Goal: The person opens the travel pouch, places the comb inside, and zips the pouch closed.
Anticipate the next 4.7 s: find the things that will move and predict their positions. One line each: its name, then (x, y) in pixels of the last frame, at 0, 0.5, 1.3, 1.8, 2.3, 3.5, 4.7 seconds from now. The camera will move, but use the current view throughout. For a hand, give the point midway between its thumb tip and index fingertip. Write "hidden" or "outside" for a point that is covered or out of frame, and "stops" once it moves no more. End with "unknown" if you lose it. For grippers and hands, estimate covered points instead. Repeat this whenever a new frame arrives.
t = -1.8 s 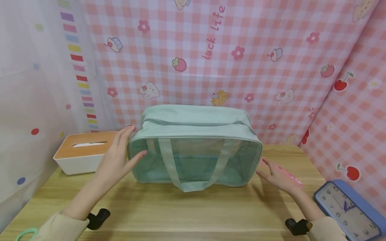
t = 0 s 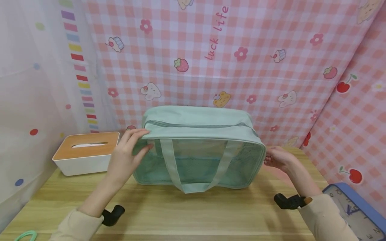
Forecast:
right hand: (256, 151) (259, 144) (258, 127) (249, 118) (239, 114) (185, 114) (141, 116)

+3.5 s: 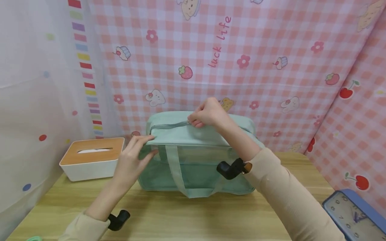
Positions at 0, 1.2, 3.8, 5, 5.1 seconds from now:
pink comb: (287, 180) (287, 180) hidden (265, 125) (255, 125)
right hand: (189, 120) (146, 122) unknown

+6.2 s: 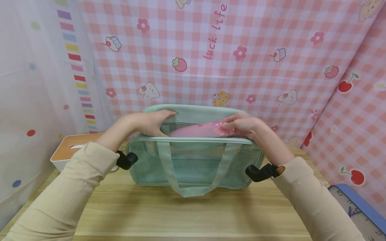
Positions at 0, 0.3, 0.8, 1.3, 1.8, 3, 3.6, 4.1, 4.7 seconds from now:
pink comb: (203, 131) (203, 132) (204, 133) (202, 165) stops
right hand: (217, 125) (217, 126) (218, 128) (223, 126) (225, 121) (224, 116) (188, 114) (155, 120) (145, 123)

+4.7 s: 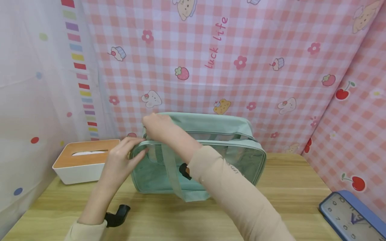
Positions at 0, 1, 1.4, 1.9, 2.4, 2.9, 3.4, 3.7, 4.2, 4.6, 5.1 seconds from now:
right hand: (149, 130) (158, 125) (165, 123) (167, 126) (188, 132) (203, 129) (215, 125) (228, 123) (247, 129) (256, 135) (262, 144)

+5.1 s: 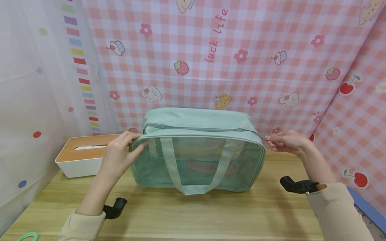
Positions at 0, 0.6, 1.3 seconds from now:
right hand: (262, 139) (259, 146) unknown

